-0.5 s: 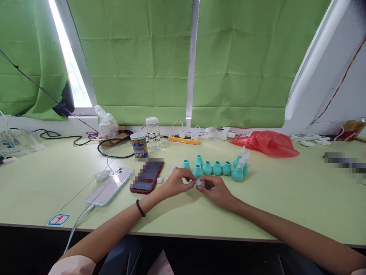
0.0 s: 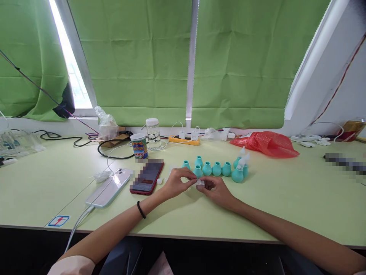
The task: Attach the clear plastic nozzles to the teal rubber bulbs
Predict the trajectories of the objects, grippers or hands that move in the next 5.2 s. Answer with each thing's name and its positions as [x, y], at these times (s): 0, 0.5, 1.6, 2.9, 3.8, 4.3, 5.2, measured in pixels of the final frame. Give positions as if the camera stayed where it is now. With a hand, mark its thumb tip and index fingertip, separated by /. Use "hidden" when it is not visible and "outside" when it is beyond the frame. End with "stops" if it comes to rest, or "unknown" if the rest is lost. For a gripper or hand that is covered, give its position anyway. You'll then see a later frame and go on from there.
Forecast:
teal rubber bulb: [198, 172] [198, 172] [198, 172] [198, 172] [202, 179] [206, 182] [208, 184]
clear plastic nozzle body: [200, 184] [200, 185] [200, 182] [193, 183] [190, 177] [197, 177] [196, 179]
left hand: [199, 181]/[199, 182] [201, 184]/[202, 185] [200, 187]/[203, 178] [199, 183]/[195, 186] [196, 181]/[194, 175] [200, 180]/[201, 172] [201, 179]/[193, 177]
right hand: [198, 187]/[196, 184] [197, 189]/[198, 190] [199, 184]/[199, 187] [203, 187]/[200, 171] [201, 182]/[200, 174] [200, 184]/[197, 178] [198, 186]/[203, 191]

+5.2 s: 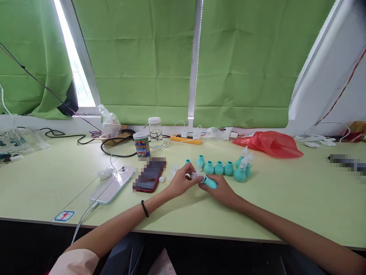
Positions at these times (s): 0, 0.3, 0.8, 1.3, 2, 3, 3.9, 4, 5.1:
teal rubber bulb: [210, 183] [210, 186] [208, 187] [205, 190] [211, 199] [211, 186] stops
clear plastic nozzle body: [198, 177] [198, 181] [197, 182] [196, 182] [198, 190] [206, 175] [202, 176] stops
left hand: [203, 178]/[195, 176] [202, 181]/[197, 183] [200, 179]/[191, 189] [195, 178]/[190, 190] [202, 189]/[192, 195] [192, 179]/[192, 178] [193, 165]/[192, 164] [193, 164]/[191, 163] [196, 168]/[194, 170]
right hand: [201, 185]/[206, 190] [202, 188]/[207, 190] [203, 188]/[203, 188] [205, 190]/[203, 190] [203, 209]/[206, 205] [203, 181]/[205, 186] stops

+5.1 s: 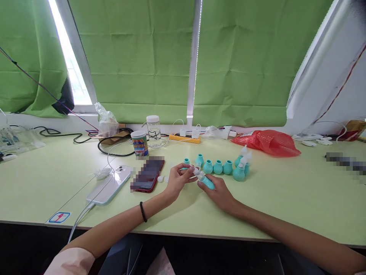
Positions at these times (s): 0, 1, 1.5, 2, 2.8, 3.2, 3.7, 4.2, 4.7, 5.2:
teal rubber bulb: [208, 183] [210, 192] [209, 184] [211, 173] [210, 177] [210, 174] stops
clear plastic nozzle body: [200, 176] [202, 179] [203, 173] [211, 162] [213, 166] stops
clear plastic nozzle body: hidden hidden hidden hidden hidden [195, 180] [199, 184] [202, 189] [202, 186] [203, 182]
translucent nozzle tip: [195, 170] [197, 173] [198, 168] [210, 156] [214, 161] stops
left hand: [195, 168]/[193, 169] [198, 172]/[201, 171] [198, 171]/[203, 168] [186, 176]/[184, 173] [189, 180]/[192, 179] [200, 183]/[200, 175] [200, 181]/[201, 178] [190, 181]/[197, 178] [193, 178]/[196, 179] [198, 179]/[199, 177]
right hand: [200, 182]/[203, 187] [200, 185]/[205, 191] [201, 179]/[202, 178] [209, 166]/[216, 156] [210, 169]/[216, 153] [203, 190]/[196, 180] [203, 187]/[197, 181] [204, 192]/[198, 188] [202, 190]/[199, 187] [202, 185]/[199, 180]

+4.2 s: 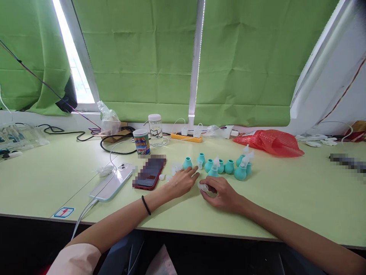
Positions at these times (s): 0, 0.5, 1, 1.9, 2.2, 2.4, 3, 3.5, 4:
clear plastic nozzle body: [204, 187] [203, 185] [205, 180] stops
left hand: [192, 180]/[198, 177] [194, 176]/[198, 178] [200, 178]/[201, 176] [200, 183]/[202, 179] [201, 184]/[202, 177] [200, 183]/[202, 179] [203, 184]/[204, 179] stops
right hand: [205, 191]/[200, 186] [204, 189]/[201, 185] [204, 183]/[201, 178] stops

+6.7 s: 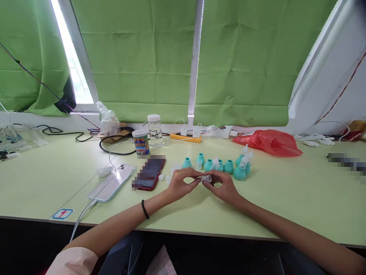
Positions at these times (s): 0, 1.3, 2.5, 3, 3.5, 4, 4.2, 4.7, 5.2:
teal rubber bulb: [187, 163] [187, 163] [187, 163] [187, 163] [191, 171] [197, 180] [200, 184] [195, 183] [196, 185]
clear plastic nozzle body: [206, 179] [205, 177] [201, 185] [204, 183] [207, 178] [208, 178] [210, 178] [207, 182] [204, 184]
left hand: [201, 179]/[205, 177] [202, 179]/[203, 173] [205, 185]/[202, 190] [191, 168]/[190, 153] [193, 174]/[194, 169] unknown
right hand: [204, 182]/[202, 178] [202, 181]/[201, 177] [202, 190]/[198, 182] [203, 187]/[202, 181] [205, 181]/[205, 177] [205, 178]/[215, 186] [206, 178]/[220, 185] [205, 181]/[217, 188] [203, 177]/[213, 190]

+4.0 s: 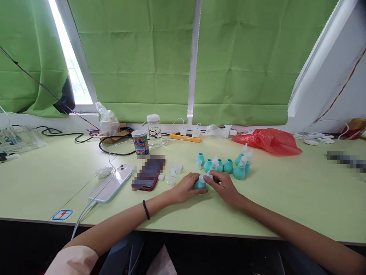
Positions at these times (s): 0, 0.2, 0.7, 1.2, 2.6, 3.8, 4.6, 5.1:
teal rubber bulb: [197, 180] [199, 183] [194, 183] [195, 185] [206, 181] [213, 187] [212, 188] [213, 193]
clear plastic nozzle body: [208, 177] [209, 178] [206, 182] [203, 184] [217, 169] [205, 177] [204, 181] [204, 181]
translucent nozzle tip: [178, 169] [178, 169] [178, 169] [178, 169] hidden [198, 173] [197, 176] [198, 176]
right hand: [205, 178]/[215, 186] [206, 178]/[219, 185] [204, 181]/[217, 188] [202, 177]/[212, 190] [212, 171]/[210, 173] [202, 181]/[206, 187] [201, 185]/[206, 190] [202, 184]/[207, 191]

